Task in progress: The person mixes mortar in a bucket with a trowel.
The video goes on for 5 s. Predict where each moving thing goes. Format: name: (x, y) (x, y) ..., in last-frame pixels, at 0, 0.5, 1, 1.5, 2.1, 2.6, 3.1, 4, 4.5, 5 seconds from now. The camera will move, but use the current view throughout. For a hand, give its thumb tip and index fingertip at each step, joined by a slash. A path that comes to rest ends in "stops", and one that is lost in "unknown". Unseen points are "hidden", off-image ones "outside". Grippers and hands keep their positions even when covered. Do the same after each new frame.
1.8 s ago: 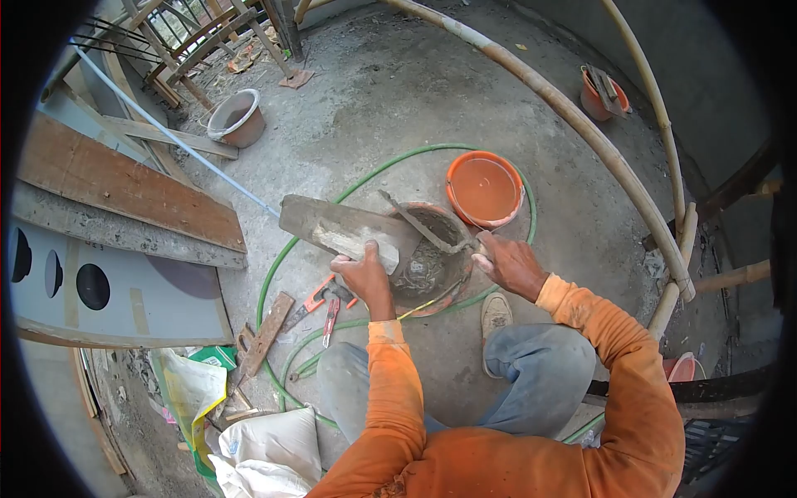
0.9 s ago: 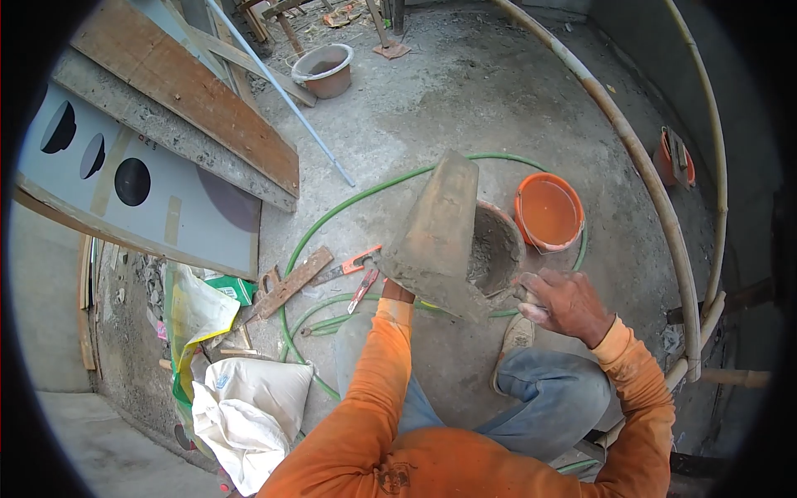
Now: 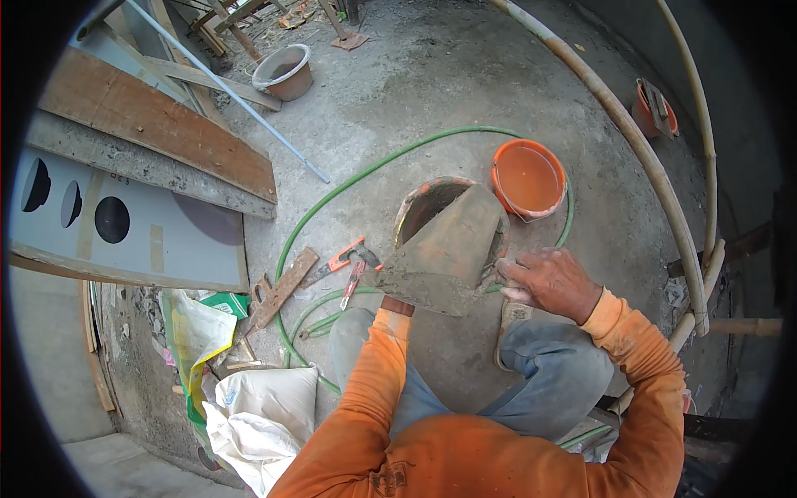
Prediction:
rectangular plastering float: (451, 247) (434, 266) (438, 252) (416, 276) (391, 226) (386, 237) (409, 246) (397, 241) stops
pointed masonry trowel: (446, 295) (443, 263) (441, 280) (484, 221) (489, 224) (465, 247) (479, 237) (470, 237) (479, 255) (493, 218)
left hand: (408, 253)/(421, 244) (412, 266)/(423, 259) (416, 260)/(427, 251) (383, 278)/(391, 266) (406, 244)/(401, 225) (396, 248)/(398, 228) (410, 254)/(413, 235) (395, 249)/(402, 231) (395, 247)/(403, 230) (395, 251)/(398, 225)
right hand: (509, 293)/(511, 270) (500, 271)/(503, 251) (499, 285)/(502, 264) (523, 243)/(528, 233) (545, 261)/(548, 246) (523, 272)/(529, 255) (523, 260)/(528, 245) (520, 259)/(522, 243) (528, 271)/(529, 252) (535, 260)/(538, 247)

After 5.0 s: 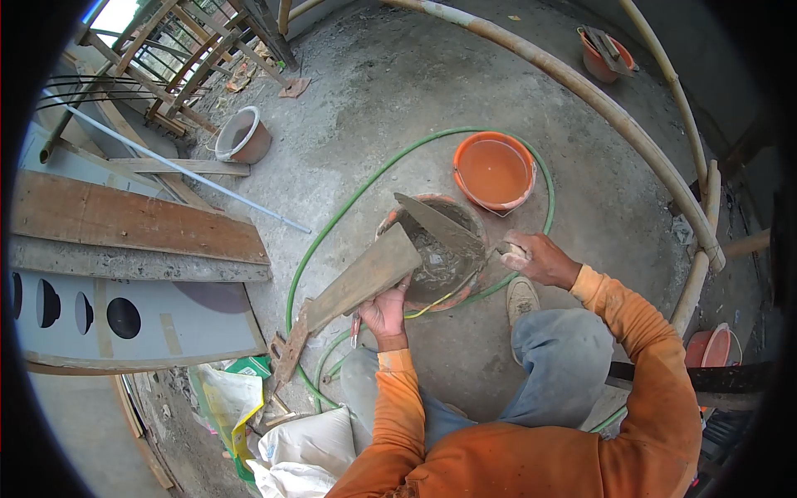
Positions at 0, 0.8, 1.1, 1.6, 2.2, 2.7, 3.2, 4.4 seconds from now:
rectangular plastering float: (365, 276) (371, 267) (369, 271) (350, 270) (361, 254) (399, 285) (370, 305) (385, 283)
pointed masonry trowel: (451, 232) (444, 239) (448, 235) (447, 234) (459, 224) (459, 282) (456, 250) (452, 257)
left hand: (368, 289)/(368, 263) (373, 280)/(377, 250) (368, 287)/(370, 261) (349, 283)/(350, 265) (367, 260)/(354, 244) (375, 276)/(381, 264) (378, 304)/(370, 289) (360, 291)/(373, 277)
right hand: (505, 260)/(506, 245) (497, 265)/(496, 243) (495, 263)/(495, 251) (497, 254)/(500, 269) (509, 253)/(520, 259) (518, 283)/(516, 258) (510, 260)/(514, 248) (529, 270)/(531, 254)

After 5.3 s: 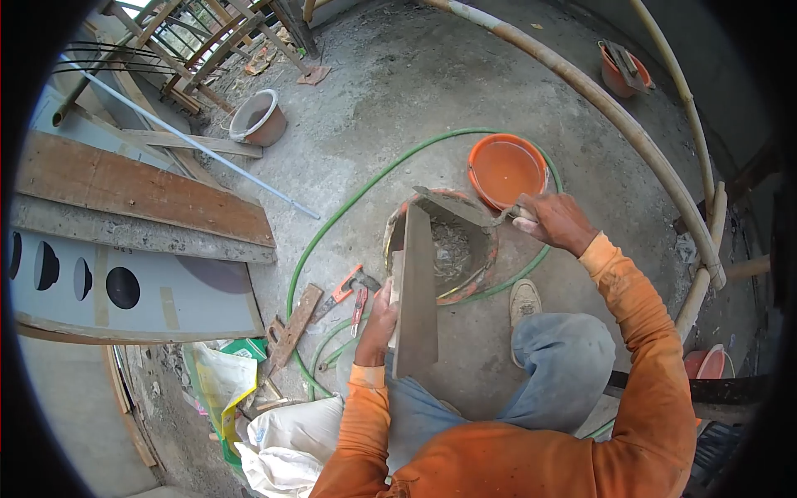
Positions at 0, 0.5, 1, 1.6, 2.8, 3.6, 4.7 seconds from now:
rectangular plastering float: (415, 290) (383, 265) (383, 258) (362, 247) (402, 140) (508, 153) (490, 157)
pointed masonry trowel: (467, 210) (465, 218) (398, 221) (465, 228) (469, 261) (488, 237) (408, 231)
mortar bucket with yellow handle: (442, 245) (442, 245) (442, 245) (442, 245) (442, 245) (442, 245) (418, 274)
left hand: (408, 308)/(398, 283) (371, 285)/(383, 266) (391, 279)/(409, 261) (343, 268)/(347, 240) (392, 152)/(383, 136) (491, 147)/(495, 124) (357, 272)/(363, 276)
right hand: (523, 223)/(527, 206) (526, 246)/(533, 241) (461, 245)/(468, 239) (503, 250)/(511, 243) (493, 265)/(499, 262) (513, 254)/(514, 244) (443, 211)/(440, 208)

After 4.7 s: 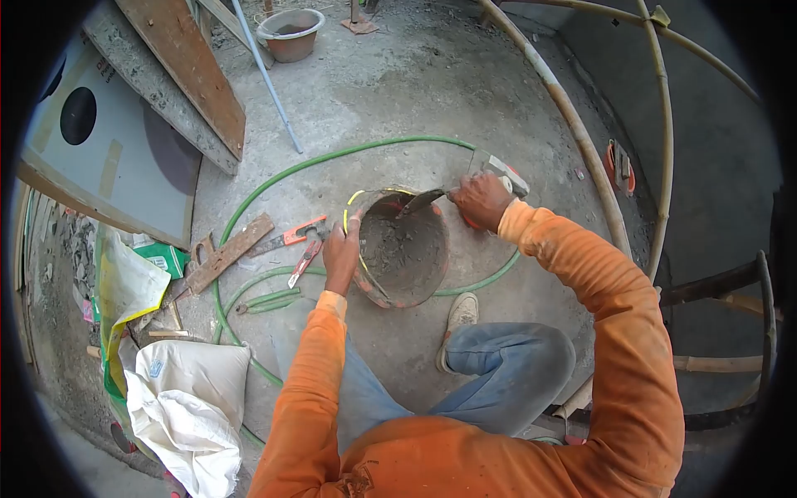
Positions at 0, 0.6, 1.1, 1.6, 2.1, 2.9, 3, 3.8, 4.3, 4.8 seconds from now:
pointed masonry trowel: (423, 202) (445, 237) (441, 210) (435, 284) (427, 257) (422, 251) (439, 217) (435, 270) (426, 283) (423, 290)
mortar bucket with yellow handle: (397, 247) (400, 242) (405, 249) (406, 254) stops
left hand: (354, 218)/(349, 226) (369, 213)/(375, 206) (384, 213)/(393, 210) (377, 222)/(383, 213) (405, 236)/(405, 226) (392, 228)/(397, 215) (394, 228)/(399, 215) (383, 227)/(390, 215) (390, 231)/(394, 218) (378, 236)/(383, 226)
right hand: (466, 199)/(463, 195) (472, 260)/(476, 255) (477, 227)/(479, 227) (457, 301)/(466, 303) (451, 270)/(454, 265) (444, 271)/(447, 261) (455, 254)/(457, 243) (466, 288)/(471, 288) (448, 294)/(456, 299) (448, 302)/(462, 308)

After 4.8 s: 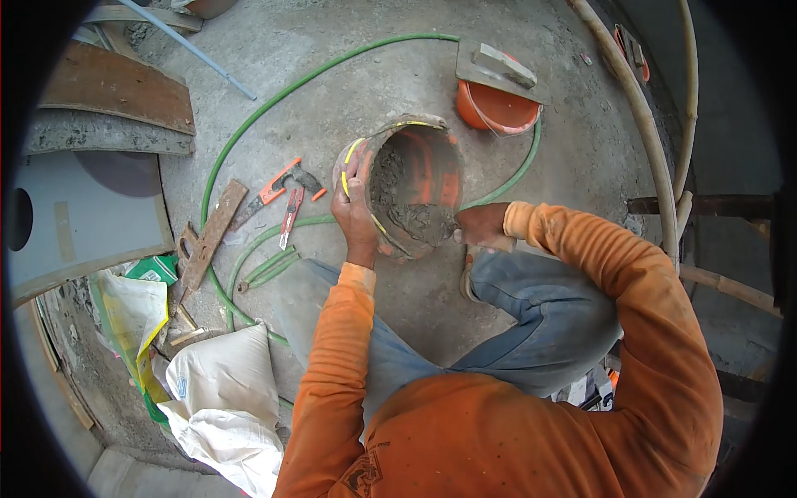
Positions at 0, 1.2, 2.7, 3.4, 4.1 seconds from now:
pointed masonry trowel: (427, 223) (424, 229) (448, 199) (438, 188) (438, 165)
mortar bucket with yellow handle: (401, 184) (411, 185) (388, 162) (385, 157) (399, 156)
left hand: (351, 178)/(358, 160) (356, 174)/(365, 155) (315, 150)/(326, 135) (306, 146)/(322, 129) (339, 104)/(350, 99)
right hand: (460, 233)/(479, 238) (450, 247)/(461, 254) (490, 229)/(491, 221) (489, 224)/(490, 213) (498, 184)/(491, 166)

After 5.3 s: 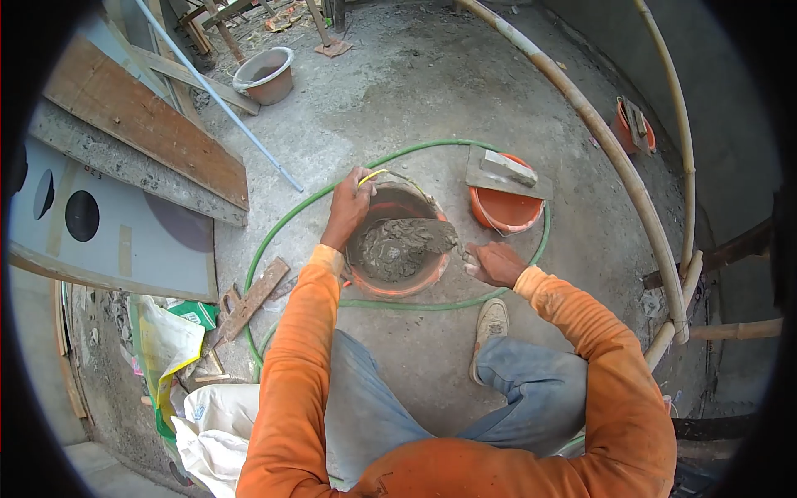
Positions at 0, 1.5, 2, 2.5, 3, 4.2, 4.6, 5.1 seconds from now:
pointed masonry trowel: (426, 237) (436, 227) (397, 212) (419, 200) (435, 201) (438, 203) (437, 251) (436, 218)
mortar bucket with yellow handle: (395, 237) (383, 247) (399, 232) (405, 233) (416, 233) (420, 244) (417, 250) (411, 252)
left hand: (367, 183)/(371, 181) (345, 255)/(335, 249) (371, 212)/(359, 198) (379, 217)/(366, 200) (393, 215)/(386, 198) (402, 224)/(406, 208) (396, 230)/(396, 216) (395, 240)/(391, 221)
right hand: (472, 269)/(475, 256) (486, 258)/(490, 245) (450, 207)/(446, 203) (463, 218)/(461, 212) (473, 215)/(472, 207) (466, 221)/(465, 213) (470, 279)/(472, 272) (466, 240)/(468, 232)

